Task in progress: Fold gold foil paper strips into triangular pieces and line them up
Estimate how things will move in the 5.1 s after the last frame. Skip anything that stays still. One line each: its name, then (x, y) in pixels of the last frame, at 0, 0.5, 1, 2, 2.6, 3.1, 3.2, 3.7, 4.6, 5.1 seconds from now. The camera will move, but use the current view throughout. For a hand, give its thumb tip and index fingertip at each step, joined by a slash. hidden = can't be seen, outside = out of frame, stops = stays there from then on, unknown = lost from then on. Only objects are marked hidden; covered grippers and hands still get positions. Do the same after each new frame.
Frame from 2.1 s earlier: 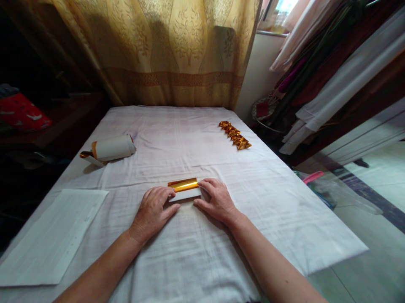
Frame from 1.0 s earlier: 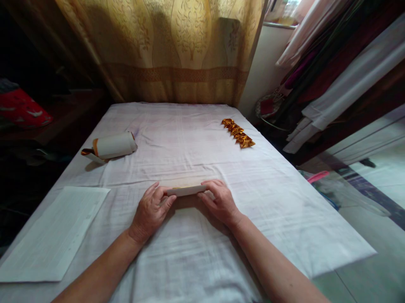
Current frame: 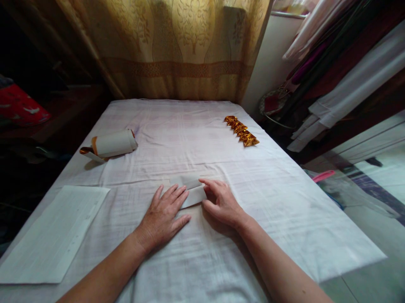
left hand: (188, 216)/(190, 194) (184, 210)/(189, 197) (180, 201)/(184, 199) (183, 209)/(187, 195) (188, 215)/(189, 195) (189, 214)/(189, 195) (189, 214)/(189, 195) (188, 215)/(189, 195) (173, 220)/(178, 199) (178, 216)/(180, 199)
right hand: (207, 198)/(198, 181) (199, 200)/(195, 197) (197, 194)/(194, 196) (197, 188)/(197, 191) (196, 187)/(197, 190) (198, 187)/(197, 188) (196, 188)/(196, 189) (199, 189)/(196, 189) (201, 188)/(194, 189) (202, 188)/(194, 179)

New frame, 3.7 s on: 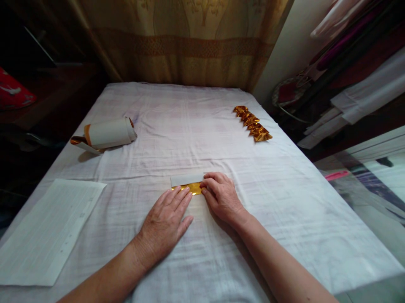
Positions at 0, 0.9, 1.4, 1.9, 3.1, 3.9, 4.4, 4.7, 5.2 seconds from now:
left hand: (191, 216)/(193, 195) (175, 221)/(181, 198) (181, 217)/(183, 198) (186, 217)/(187, 198) (193, 204)/(191, 202) (186, 195)/(184, 199) (186, 195)/(183, 198) stops
right hand: (204, 188)/(200, 187) (205, 187)/(198, 187) (207, 188)/(199, 177) (204, 206)/(199, 185) (195, 202)/(191, 200) (195, 193)/(195, 198) (195, 192)/(195, 196) (193, 193)/(194, 195) (199, 193)/(197, 196)

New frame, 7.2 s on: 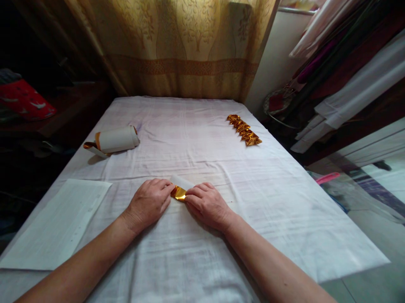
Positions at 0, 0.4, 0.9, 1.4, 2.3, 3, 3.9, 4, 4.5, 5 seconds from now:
left hand: (169, 192)/(175, 189) (180, 196)/(174, 193) (180, 195)/(174, 194) (184, 195)/(175, 195) (184, 196)/(176, 193) (182, 195)/(175, 193) (175, 196)/(177, 192) (176, 198)/(178, 193) (177, 200)/(178, 194) (176, 197)/(177, 196)
right hand: (186, 201)/(185, 202) (192, 200)/(190, 201) (192, 193)/(193, 197) (192, 192)/(194, 196) (189, 193)/(193, 195) (190, 193)/(192, 193) (186, 202)/(188, 194) (187, 201)/(189, 195) (186, 207)/(188, 195) (187, 198)/(189, 196)

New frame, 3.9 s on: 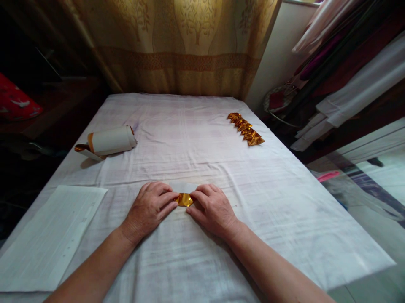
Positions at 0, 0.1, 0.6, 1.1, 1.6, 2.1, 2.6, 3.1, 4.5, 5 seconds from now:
left hand: (177, 202)/(179, 197) (178, 204)/(180, 198) (180, 206)/(180, 199) (178, 202)/(179, 201) (177, 198)/(178, 196) (176, 196)/(175, 194) (178, 197)/(178, 196) (177, 197)/(177, 197) (175, 223)/(178, 199) (180, 207)/(175, 205)
right hand: (188, 207)/(190, 199) (190, 206)/(191, 199) (189, 213)/(191, 199) (190, 203)/(192, 201) (194, 196)/(195, 197) (193, 193)/(195, 195) (188, 199)/(185, 186) (199, 212)/(196, 190) (190, 216)/(190, 191) (196, 210)/(192, 194)

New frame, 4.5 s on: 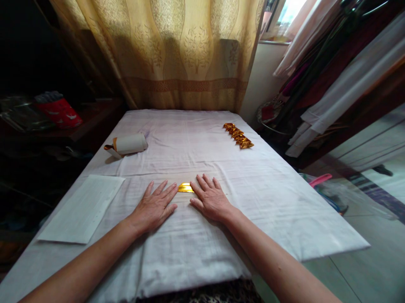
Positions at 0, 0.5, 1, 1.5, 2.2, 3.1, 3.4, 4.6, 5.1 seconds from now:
gold foil paper sheet with white backing: (185, 188) (187, 189) (188, 186) (191, 183) (189, 184) (180, 181) (185, 179) (183, 184) (183, 184)
left hand: (176, 206)/(180, 188) (181, 193)/(176, 191) (182, 186)/(178, 187) (183, 183)/(184, 182) (180, 181)/(180, 183) (180, 178)/(183, 176) (185, 181)/(187, 176) (179, 188)/(180, 182) (177, 190)/(180, 182)
right hand: (189, 200)/(189, 183) (194, 197)/(191, 185) (195, 188)/(193, 188) (199, 184)/(195, 185) (197, 185)/(194, 174) (193, 181)/(191, 169) (193, 181)/(185, 166) (183, 194)/(179, 192) (181, 194)/(180, 197)

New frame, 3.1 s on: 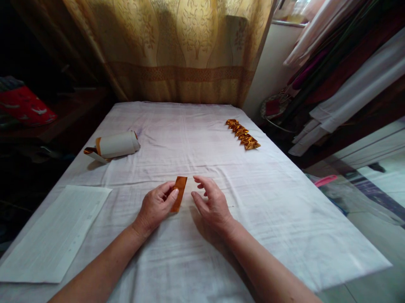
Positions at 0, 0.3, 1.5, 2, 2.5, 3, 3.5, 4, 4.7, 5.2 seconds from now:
left hand: (178, 190)/(182, 186) (185, 194)/(187, 186) (178, 200)/(178, 192) (175, 203)/(178, 191) (175, 203)/(178, 191) (174, 200)/(178, 191) (175, 203)/(178, 191) (176, 203)/(178, 191) (173, 202)/(176, 189) (173, 199)/(175, 201)
right hand: (195, 194)/(192, 179) (195, 193)/(186, 176) (183, 208)/(177, 206) (180, 209)/(179, 212) (181, 203)/(181, 207) (181, 203)/(181, 206) (181, 202)/(182, 206) (184, 204)/(181, 205) (205, 195)/(196, 191) (199, 195)/(192, 194)

